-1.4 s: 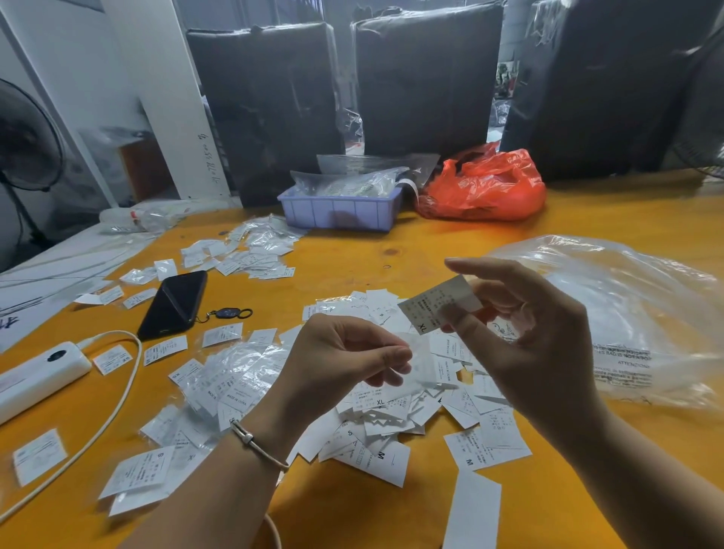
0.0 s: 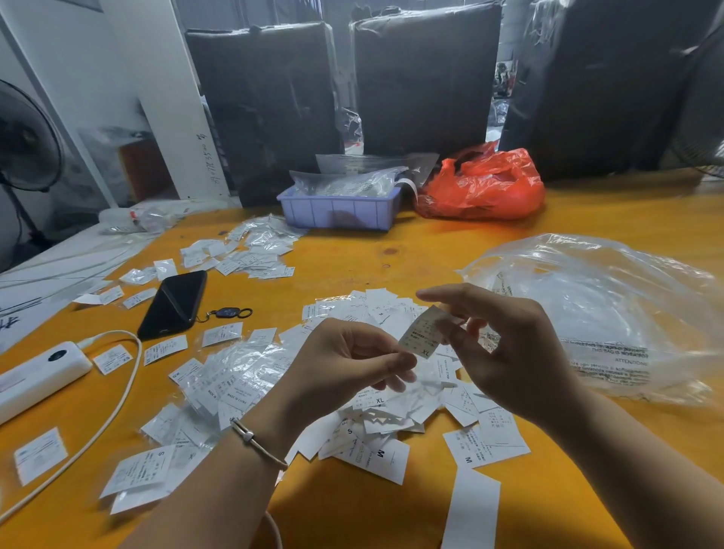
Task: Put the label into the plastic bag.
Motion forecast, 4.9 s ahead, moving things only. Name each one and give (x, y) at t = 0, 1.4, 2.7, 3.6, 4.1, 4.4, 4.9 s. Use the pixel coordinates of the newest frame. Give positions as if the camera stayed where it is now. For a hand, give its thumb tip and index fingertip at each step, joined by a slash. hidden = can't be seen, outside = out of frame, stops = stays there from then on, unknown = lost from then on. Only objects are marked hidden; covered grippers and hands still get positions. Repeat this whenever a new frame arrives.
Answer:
white printed label: (427, 331) (395, 363) (266, 382) hidden hidden hidden hidden
small clear plastic bag: (412, 362) (395, 358) (268, 378) hidden hidden hidden hidden
small clear plastic bag: hidden hidden hidden (424, 330) (403, 348) (401, 355) (390, 350)
left hand: (412, 356)/(411, 359) (401, 338)/(404, 340) (276, 355)/(273, 357) (389, 329)/(386, 305) (393, 348)/(385, 353) (393, 350)/(384, 347) (378, 343)/(378, 339)
right hand: (440, 322)/(420, 295) (409, 342)/(406, 339) (523, 314)/(543, 292) (439, 319)/(440, 338) (414, 337)/(415, 347) (400, 362)/(400, 360) (411, 346)/(405, 331)

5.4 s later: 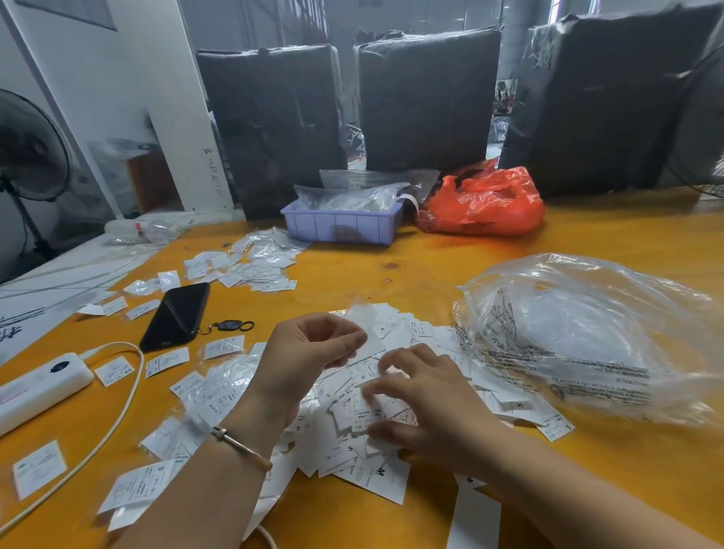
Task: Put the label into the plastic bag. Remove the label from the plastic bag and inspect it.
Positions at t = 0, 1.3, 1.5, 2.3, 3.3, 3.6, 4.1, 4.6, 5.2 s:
small clear plastic bag: (362, 324) (382, 346) (394, 345) (398, 346) (399, 351) (406, 371) (401, 370) (394, 390) (359, 367)
white printed label: hidden (419, 338) (441, 320) (453, 324) (437, 339) (431, 355) (411, 351) (394, 394) (357, 373)
left hand: (368, 340)/(364, 338) (383, 359)/(379, 351) (390, 362)/(387, 354) (397, 356)/(385, 352) (398, 366)/(388, 358) (408, 378)/(403, 360) (404, 362)/(400, 361) (405, 360)/(403, 358) (372, 345)/(368, 353)
right hand: (359, 423)/(356, 386) (431, 337)/(427, 314) (453, 328)/(457, 279) (453, 333)/(436, 282) (431, 342)/(429, 338) (438, 344)/(425, 355) (433, 335)/(425, 308) (408, 360)/(398, 360) (437, 330)/(431, 308)

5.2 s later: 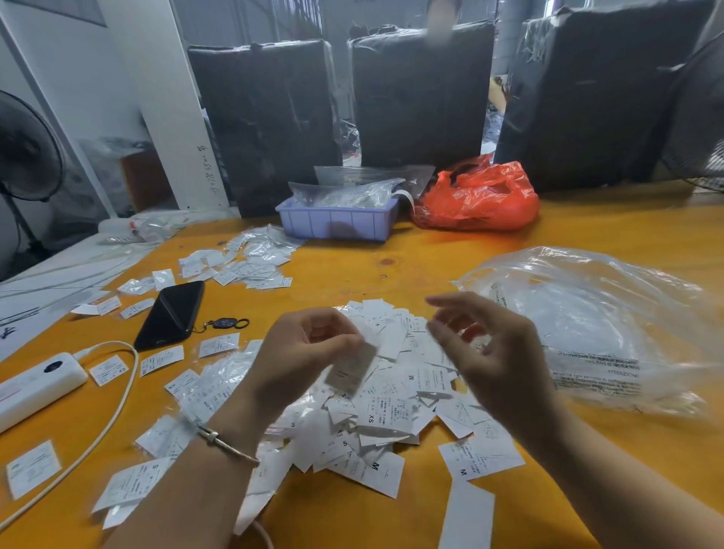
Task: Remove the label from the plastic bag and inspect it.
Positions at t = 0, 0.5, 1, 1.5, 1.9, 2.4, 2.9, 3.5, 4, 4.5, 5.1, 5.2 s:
small clear plastic bag: (353, 362) (272, 395) hidden hidden hidden hidden hidden hidden hidden hidden hidden hidden
white printed label: (351, 368) (270, 399) hidden hidden hidden hidden hidden hidden hidden hidden hidden hidden
small clear plastic bag: hidden hidden hidden (406, 344) (383, 353) (361, 329) (366, 329) (399, 349) (401, 361) (402, 375) (400, 378) (399, 382)
white printed label: (385, 413) (385, 413) (385, 413) (385, 413) (385, 413) (382, 424) (413, 352) (430, 309) (419, 329) (415, 352) (414, 369) (413, 378)
left hand: (365, 341)/(361, 348) (285, 369)/(286, 360) (315, 327)/(317, 324) (396, 348)/(386, 298) (365, 353)/(372, 344) (351, 341)/(344, 333) (360, 322)/(369, 330) (396, 363)/(398, 352) (394, 362)/(401, 354) (396, 357)/(403, 367) (395, 363)/(401, 368) (395, 371)/(401, 373)
right hand: (430, 324)/(424, 303) (511, 325)/(533, 315) (533, 298)/(530, 314) (415, 338)/(414, 348) (396, 365)/(400, 363) (387, 412)/(378, 410) (435, 344)/(415, 342) (429, 322)/(440, 265) (428, 325)/(423, 292) (437, 341)/(417, 337) (436, 355)/(419, 367) (429, 363)/(414, 373)

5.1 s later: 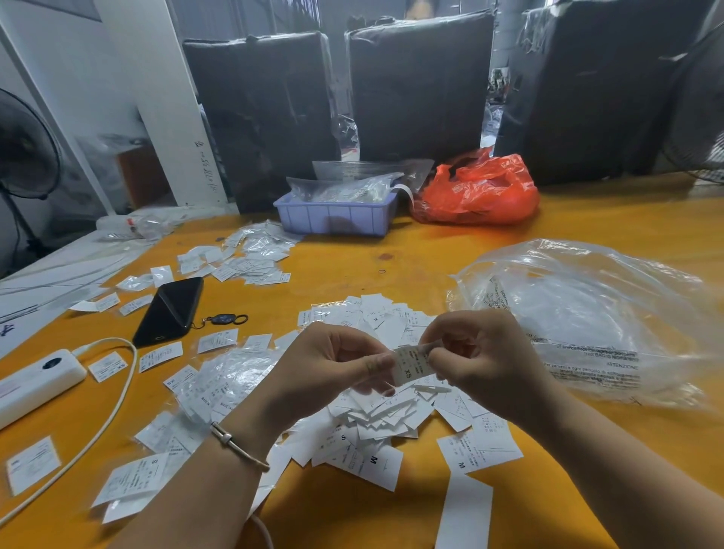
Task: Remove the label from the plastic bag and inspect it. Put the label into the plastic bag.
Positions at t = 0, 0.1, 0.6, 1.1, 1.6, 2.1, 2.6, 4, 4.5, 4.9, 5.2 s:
small clear plastic bag: (398, 372) (398, 376) (396, 378) (389, 358) (382, 356) (375, 361) (371, 355) hidden hidden hidden hidden
white printed label: (412, 362) (411, 372) (407, 377) (392, 353) (382, 354) (374, 364) (365, 363) hidden hidden hidden hidden
small clear plastic bag: hidden hidden hidden hidden hidden hidden hidden hidden hidden (409, 344) (392, 361)
left hand: (393, 357)/(399, 362) (393, 366)/(399, 367) (392, 367)/(399, 359) (387, 348)/(394, 343) (390, 341)/(396, 327) (387, 338)/(390, 334) (369, 332)/(372, 334) (336, 343)/(339, 344) (346, 345)/(351, 346) (384, 358)/(378, 317) (403, 375)/(395, 351)
right hand: (434, 348)/(417, 361) (427, 357)/(412, 367) (422, 369)/(411, 369) (412, 347)/(409, 330) (414, 342)/(396, 324) (393, 358)/(403, 347) (414, 333)/(419, 334) (523, 325)/(529, 327) (542, 311)/(535, 314) (419, 341)/(429, 342) (403, 366)/(396, 355)

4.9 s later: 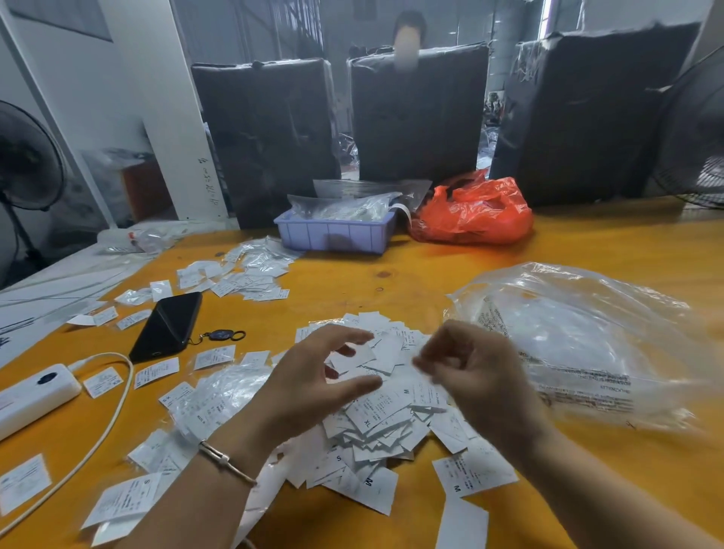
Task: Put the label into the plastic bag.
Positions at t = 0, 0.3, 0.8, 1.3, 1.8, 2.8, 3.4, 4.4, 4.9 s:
small clear plastic bag: (405, 364) (388, 381) (390, 384) (383, 386) (379, 377) (386, 382) (351, 343) (367, 357) (390, 364)
white printed label: hidden hidden hidden hidden hidden hidden (392, 403) (428, 337) (432, 324)
left hand: (380, 378)/(375, 336) (399, 395)/(391, 371) (378, 376)/(382, 381) (370, 369)/(367, 375) (371, 360)/(363, 372) (379, 405)/(373, 391) (355, 348)/(345, 354) (374, 368)/(366, 366) (385, 369)/(387, 368)
right hand: (415, 362)/(425, 363) (399, 387)/(393, 375) (413, 358)/(413, 352) (544, 336)/(520, 314) (522, 339)/(509, 341) (396, 370)/(397, 379) (372, 413)/(371, 381) (428, 337)/(431, 329) (439, 328)/(442, 274)

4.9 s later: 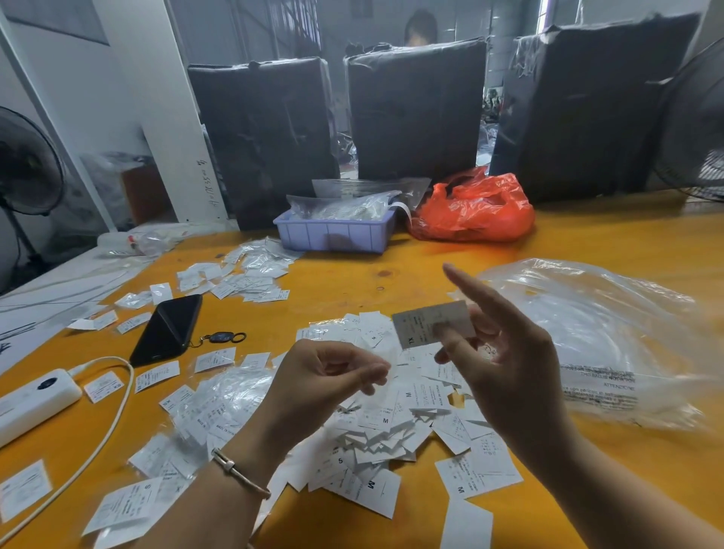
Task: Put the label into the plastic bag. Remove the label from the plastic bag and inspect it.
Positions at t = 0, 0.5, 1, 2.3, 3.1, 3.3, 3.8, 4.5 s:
small clear plastic bag: (390, 364) (389, 375) (394, 364) (395, 395) (368, 399) (333, 372) (263, 414) (272, 423)
white printed label: (432, 324) (400, 378) (456, 298) (414, 369) (366, 402) (327, 378) (260, 417) (269, 427)
left hand: (386, 370)/(388, 369) (385, 367)/(389, 366) (389, 372)/(392, 370) (397, 383)/(399, 394) (384, 370)/(388, 374) (344, 349)/(351, 345) (285, 381)/(289, 391) (312, 338)/(312, 340)
right hand: (440, 328)/(442, 273) (394, 367)/(391, 374) (454, 311)/(477, 253) (425, 366)/(399, 330) (413, 351)/(405, 353) (481, 320)/(474, 323) (511, 341)/(525, 332) (498, 300)/(503, 300)

